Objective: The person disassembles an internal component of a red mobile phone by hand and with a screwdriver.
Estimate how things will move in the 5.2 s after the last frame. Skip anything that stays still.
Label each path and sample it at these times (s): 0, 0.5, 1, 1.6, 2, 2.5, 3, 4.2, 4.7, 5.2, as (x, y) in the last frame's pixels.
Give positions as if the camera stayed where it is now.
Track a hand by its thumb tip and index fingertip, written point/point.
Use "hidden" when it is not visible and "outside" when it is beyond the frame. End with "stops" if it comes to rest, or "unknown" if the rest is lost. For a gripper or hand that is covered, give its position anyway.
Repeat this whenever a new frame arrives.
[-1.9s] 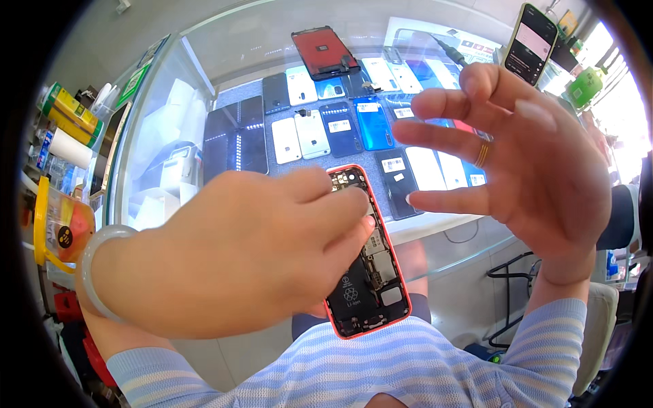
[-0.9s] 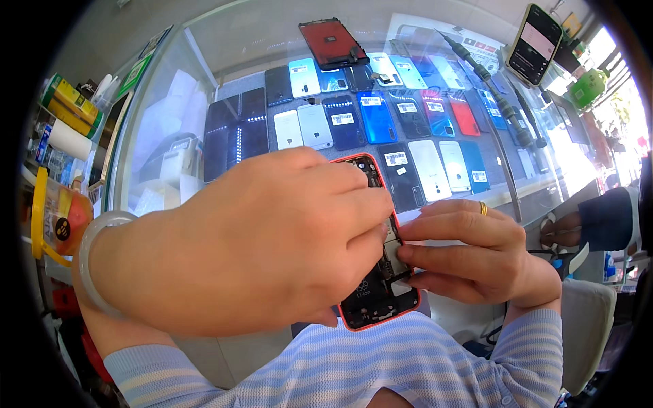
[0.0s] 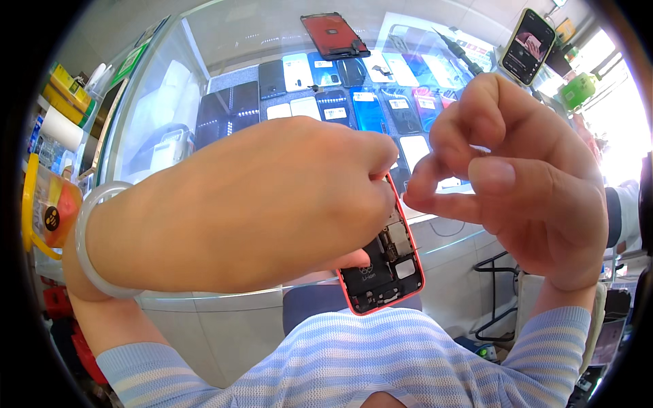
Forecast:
opened red phone body: (368, 233) (368, 234) (363, 239) (366, 240) (358, 244) (355, 246) (354, 249) (353, 251) (355, 249) (359, 249)
phone logic board: (394, 220) (395, 225) (393, 236) (387, 245) (379, 222) (385, 254) (381, 241) (355, 241) (374, 238) (384, 238)
left hand: (328, 255)/(370, 201) (325, 246)/(366, 196) (335, 245)/(369, 214) (348, 286)/(394, 240) (334, 306)/(394, 259) (327, 299)/(379, 233) (342, 325)/(390, 227) (322, 263)/(368, 241) (344, 242)/(374, 233) (359, 235)/(382, 213)
right hand: (470, 202)/(478, 140) (455, 139)/(444, 131) (472, 132)/(449, 127) (390, 297)/(413, 252) (391, 304)/(400, 291) (395, 307)/(398, 291) (396, 306)/(399, 290) (395, 303)/(395, 285) (397, 305)/(398, 289) (400, 300)/(400, 287)

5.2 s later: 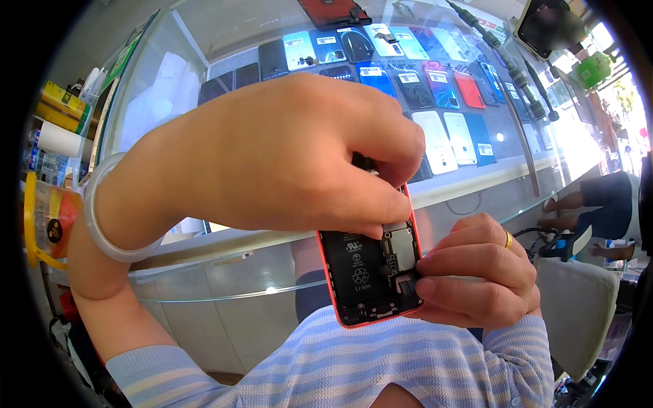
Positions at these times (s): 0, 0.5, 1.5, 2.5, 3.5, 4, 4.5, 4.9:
opened red phone body: (367, 243) (372, 240) (375, 244) (373, 226) (357, 212) (357, 206) stops
phone logic board: (395, 231) (407, 239) hidden hidden (363, 204) (364, 203) (376, 198) (390, 201)
left hand: (367, 227)/(393, 201) (367, 223)/(392, 206) (367, 225)/(387, 224) (377, 259)/(396, 246) (350, 264)/(369, 256) (358, 266)/(369, 254) (369, 262)/(375, 256) (361, 256)/(385, 245)
right hand: (413, 297)/(413, 286) (422, 316)/(417, 292) (414, 320)/(414, 299) (421, 297)/(412, 294) (419, 294)/(404, 299) (409, 298)/(390, 289) (389, 291)/(380, 291) (389, 293)/(383, 307)

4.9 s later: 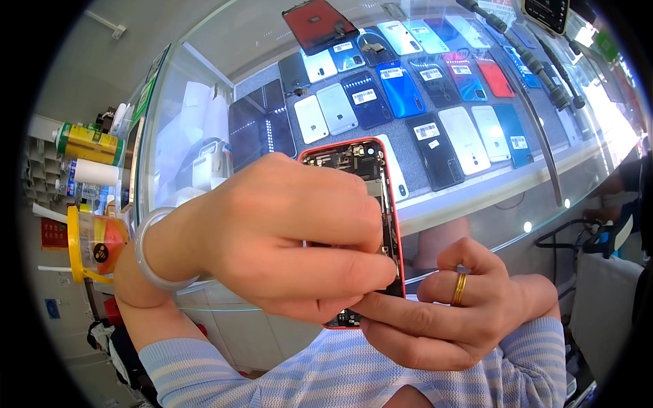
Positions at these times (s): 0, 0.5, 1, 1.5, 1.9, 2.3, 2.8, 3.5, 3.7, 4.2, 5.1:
opened red phone body: (352, 233) (356, 234) (362, 235) (379, 232) (377, 232) (376, 232) (393, 232) (398, 231) (398, 233) (395, 232) (390, 232)
phone logic board: (384, 226) (380, 230) (389, 232) (403, 229) (404, 230) (403, 214) (416, 211) (421, 205) (421, 206) (418, 214) (416, 217)
left hand: (357, 279)/(376, 271) (349, 266)/(368, 263) (298, 303)/(342, 285) (335, 306)/(371, 273) (342, 315)/(370, 282) (373, 272)/(385, 247) (391, 273)/(404, 239) (419, 269)/(417, 239) (420, 263)/(418, 233) (408, 269)/(415, 235) (404, 269)/(408, 249)
right hand: (391, 311)/(380, 325) (398, 327)/(398, 320) (402, 320)/(409, 265) (410, 273)/(422, 261) (412, 275)/(413, 255) (421, 282)/(422, 255) (446, 249)/(436, 235) (442, 243)/(439, 217) (445, 240)/(438, 213) (441, 238)/(433, 210) (448, 252)/(436, 247)

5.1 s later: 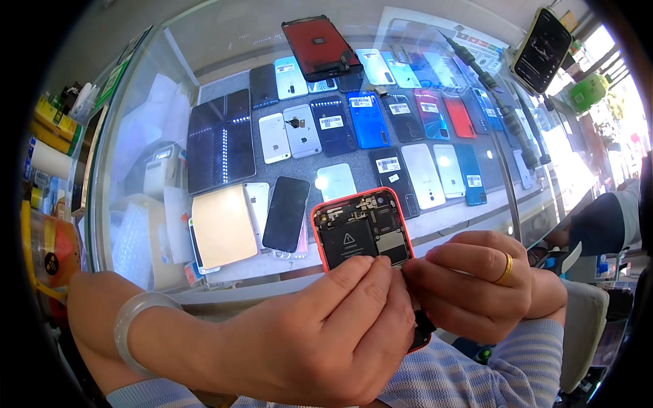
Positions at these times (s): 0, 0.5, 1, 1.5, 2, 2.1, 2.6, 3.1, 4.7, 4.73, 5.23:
opened red phone body: (370, 272) (366, 272) (367, 269) (360, 267) (350, 265) (348, 265) (355, 264) (371, 265) stops
phone logic board: (396, 259) (395, 266) (396, 263) (380, 260) (369, 258) (365, 256) (373, 255) (394, 256) (398, 254) stops
dark gray precision screwdriver: (531, 122) (531, 122) (531, 122) (531, 122) (531, 122) (531, 122) (530, 121) (596, 101) (503, 157) (502, 156) (484, 177)
left hand: (384, 306)/(391, 290) (373, 307)/(394, 290) (323, 326)/(365, 312) (278, 349)/(366, 306) (279, 350)/(366, 306) (279, 349)/(362, 305) (280, 341)/(374, 302) (334, 314)/(388, 296) (333, 313)/(381, 296) (334, 315)/(382, 298) (329, 321)/(381, 304)
right hand: (422, 290)/(414, 286) (425, 298)/(421, 303) (426, 292)/(427, 289) (414, 321)/(417, 285) (566, 152)/(561, 141) (558, 149)/(551, 138) (530, 140)/(530, 121) (571, 104)/(575, 66) (562, 91)/(511, 100) (558, 92)/(509, 103) (535, 116)/(492, 127)

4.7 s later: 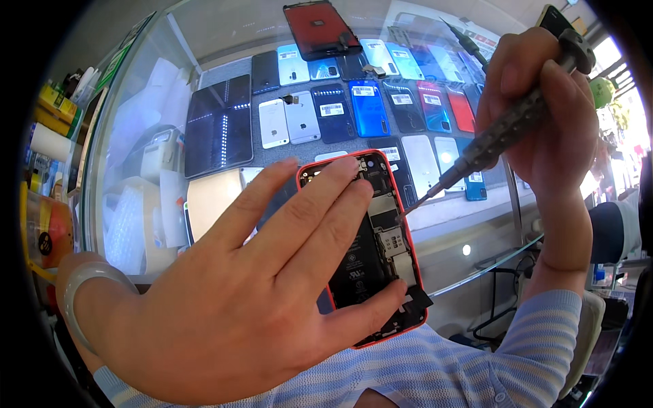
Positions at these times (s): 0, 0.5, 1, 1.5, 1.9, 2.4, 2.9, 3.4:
dark gray precision screwdriver: (505, 131) (483, 150) (482, 168) (466, 177) (463, 181) (460, 184) (468, 175) (474, 179)
left hand: (322, 303)/(373, 287) (317, 309)/(372, 293) (328, 294)/(359, 258) (302, 291)/(329, 259) (318, 289)/(351, 264) (321, 287)/(349, 262) (304, 291)/(340, 263) (307, 281)/(350, 260)
right hand: (563, 74)/(512, 85) (540, 97)/(494, 109) (545, 106)/(496, 111) (539, 117)/(491, 122) (549, 124)/(504, 126) (547, 126)/(503, 131) (547, 134)/(499, 136) (559, 142)/(509, 139)

